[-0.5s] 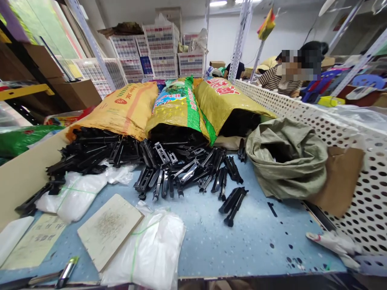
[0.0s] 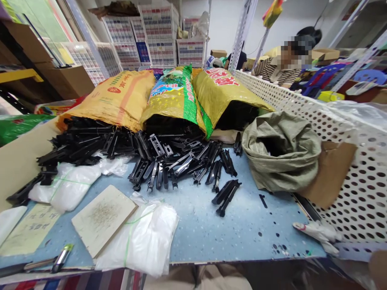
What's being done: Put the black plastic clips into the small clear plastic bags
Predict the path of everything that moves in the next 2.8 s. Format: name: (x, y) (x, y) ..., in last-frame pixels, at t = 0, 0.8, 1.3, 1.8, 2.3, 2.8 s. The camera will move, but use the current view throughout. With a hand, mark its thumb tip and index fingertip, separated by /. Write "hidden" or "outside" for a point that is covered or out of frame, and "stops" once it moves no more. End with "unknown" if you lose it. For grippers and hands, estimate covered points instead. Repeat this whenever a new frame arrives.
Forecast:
square beige tile: (104, 219) (104, 219) (104, 219) (100, 209) (95, 200) (99, 208)
banded bundle of clear bags: (142, 238) (142, 238) (140, 234) (138, 233) (126, 225) (131, 224)

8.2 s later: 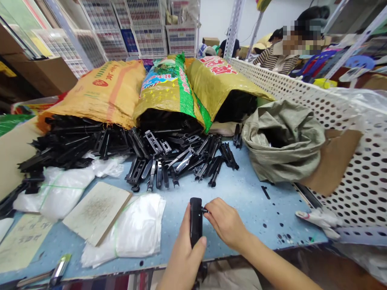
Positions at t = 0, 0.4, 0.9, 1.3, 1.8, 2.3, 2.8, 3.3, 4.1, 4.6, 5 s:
black plastic clip: (196, 227) (202, 219) (187, 243) (193, 226) (189, 222) (219, 230) stops
black plastic clip: (213, 170) (213, 170) (213, 170) (213, 170) (213, 170) (215, 201) (200, 215) (185, 224) (213, 226) stops
black plastic clip: (229, 155) (229, 155) (229, 155) (229, 155) (229, 155) (229, 155) (229, 155) (229, 155) (225, 176) (200, 233) (187, 217)
left hand: (204, 233)/(189, 205) (207, 229)/(193, 200) (197, 224)/(198, 213) (197, 210)/(194, 200) (190, 213)/(190, 208) (200, 205)/(198, 192) (204, 219)/(195, 197) (186, 205)/(181, 190) (193, 206)/(184, 190) (205, 218)/(211, 216) (190, 196)/(194, 193)
right hand: (207, 215)/(205, 212) (211, 202)/(211, 216) (210, 223)/(211, 221) (206, 199)/(206, 200) (200, 189)/(201, 186) (227, 198)/(224, 199) (209, 212)/(210, 207) (195, 246)/(200, 239) (230, 183)/(228, 172) (213, 205)/(208, 198) (204, 243)/(199, 231)

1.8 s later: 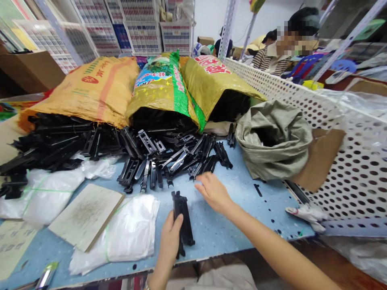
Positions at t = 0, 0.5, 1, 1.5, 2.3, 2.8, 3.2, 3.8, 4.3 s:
black plastic clip: (183, 222) (209, 232) stops
black plastic clip: (207, 168) (209, 199) (193, 214) (178, 225) (204, 226) stops
black plastic clip: (223, 155) (223, 155) (223, 155) (223, 155) (218, 175) (192, 233) (179, 217) (174, 229) (194, 234)
black plastic clip: hidden hidden hidden hidden hidden (195, 166) (195, 166) (194, 185) (191, 216)
left hand: (183, 212)/(184, 207) (193, 204)/(192, 191) (197, 218)/(189, 197) (179, 205)/(174, 189) (187, 205)/(178, 190) (197, 218)/(204, 215) (183, 196)/(188, 192) (170, 217)/(165, 206) (191, 200)/(200, 199)
right hand: (194, 188)/(195, 185) (220, 196)/(217, 198) (202, 211)/(203, 206) (188, 246)/(193, 238) (223, 181)/(221, 170) (206, 204)/(201, 197) (196, 243)/(192, 230) unknown

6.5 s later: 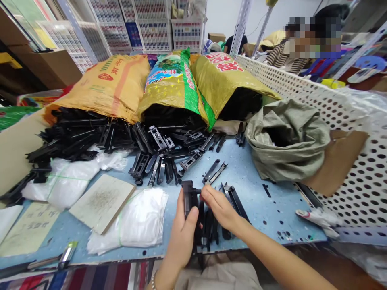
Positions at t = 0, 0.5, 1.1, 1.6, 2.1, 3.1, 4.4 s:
black plastic clip: (237, 206) (237, 206) (242, 217) (248, 197) stops
black plastic clip: (191, 209) (166, 209) (180, 218) (175, 223) (186, 207) (149, 208) (160, 225)
small clear plastic bag: hidden hidden hidden hidden (147, 214) (137, 222) (140, 216)
left hand: (194, 207)/(181, 191) (169, 201)/(168, 199) (178, 209)/(177, 206) (170, 215)/(168, 207) (155, 219)/(152, 220) (143, 223)/(134, 221) (132, 222)/(140, 205)
right hand: (205, 197)/(202, 204) (207, 189)/(205, 185) (227, 200)/(226, 182) (206, 229)/(204, 203) (188, 226)/(186, 206) (155, 216)/(149, 217) (168, 226)/(155, 239)

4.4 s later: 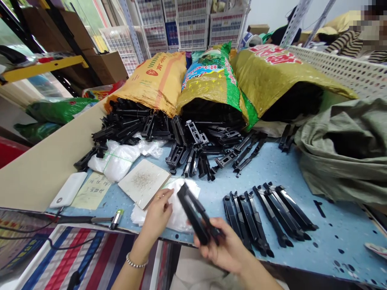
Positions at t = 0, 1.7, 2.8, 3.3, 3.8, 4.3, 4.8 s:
black plastic clip: (236, 217) (233, 229) (195, 186) (198, 185) (191, 220) (203, 233) (203, 225)
small clear plastic bag: hidden hidden (180, 208) (179, 211) (176, 209) (175, 207) (174, 193)
left hand: (168, 205)/(175, 191) (157, 272)/(156, 274) (185, 205)/(178, 208) (166, 207)/(173, 204) (167, 217)/(176, 197) (169, 214)/(172, 192) (171, 227)/(171, 205)
right hand: (206, 217)/(192, 226) (231, 205)/(218, 208) (193, 200)/(190, 199) (198, 200)/(195, 200) (200, 228)/(188, 234) (217, 243)/(203, 246) (215, 237)/(198, 245)

